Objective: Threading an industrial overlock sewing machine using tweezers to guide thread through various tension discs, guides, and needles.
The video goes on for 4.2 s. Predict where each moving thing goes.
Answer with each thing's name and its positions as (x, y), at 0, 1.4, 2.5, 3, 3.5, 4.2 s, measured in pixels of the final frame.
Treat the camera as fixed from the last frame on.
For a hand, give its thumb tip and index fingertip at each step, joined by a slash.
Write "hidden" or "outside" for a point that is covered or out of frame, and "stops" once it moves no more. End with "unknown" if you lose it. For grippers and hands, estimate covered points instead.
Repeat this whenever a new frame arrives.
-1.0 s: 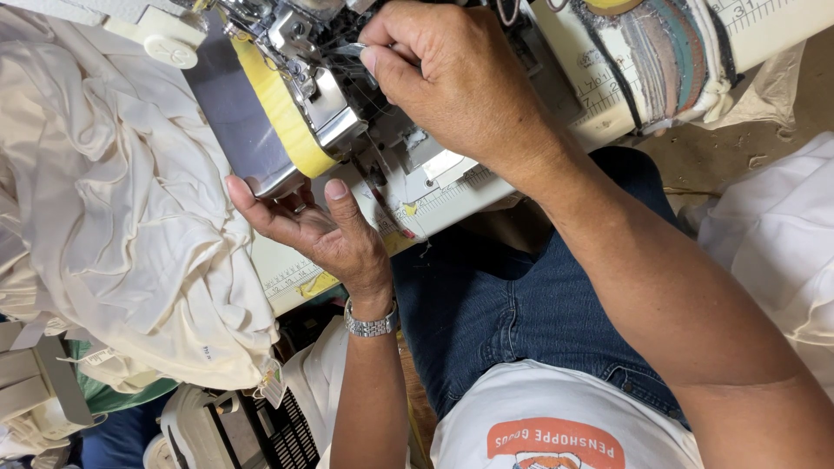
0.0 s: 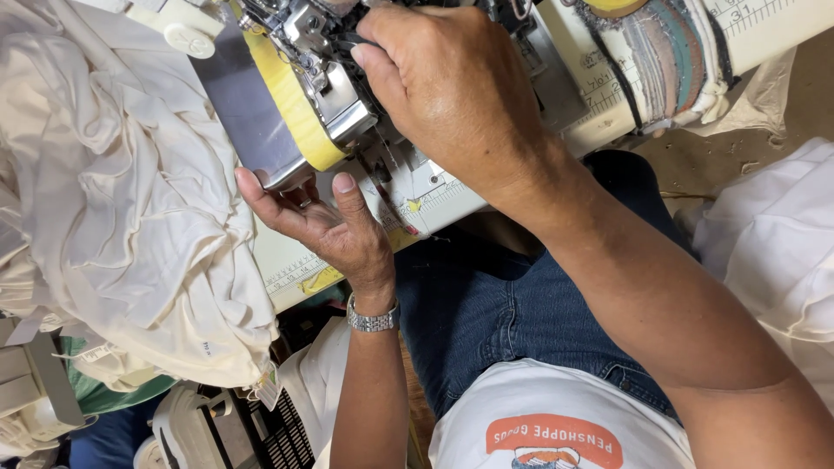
metal tweezers: (352, 40) (519, 191) (726, 86) (585, 166) (785, 165) outside
hinged white looper cover: (433, 175) (433, 175) (501, 53) outside stops
left hand: (336, 180)/(243, 179) (443, 213)/(459, 201) (535, 165)/(437, 81) (489, 130)/(388, 50) (410, 182)/(400, 158) (408, 186)/(411, 165)
right hand: (363, 48)/(390, 66) (534, 215)/(528, 192) (714, 115)/(714, 73) (595, 192)/(596, 146) (829, 194)/(732, 122) outside

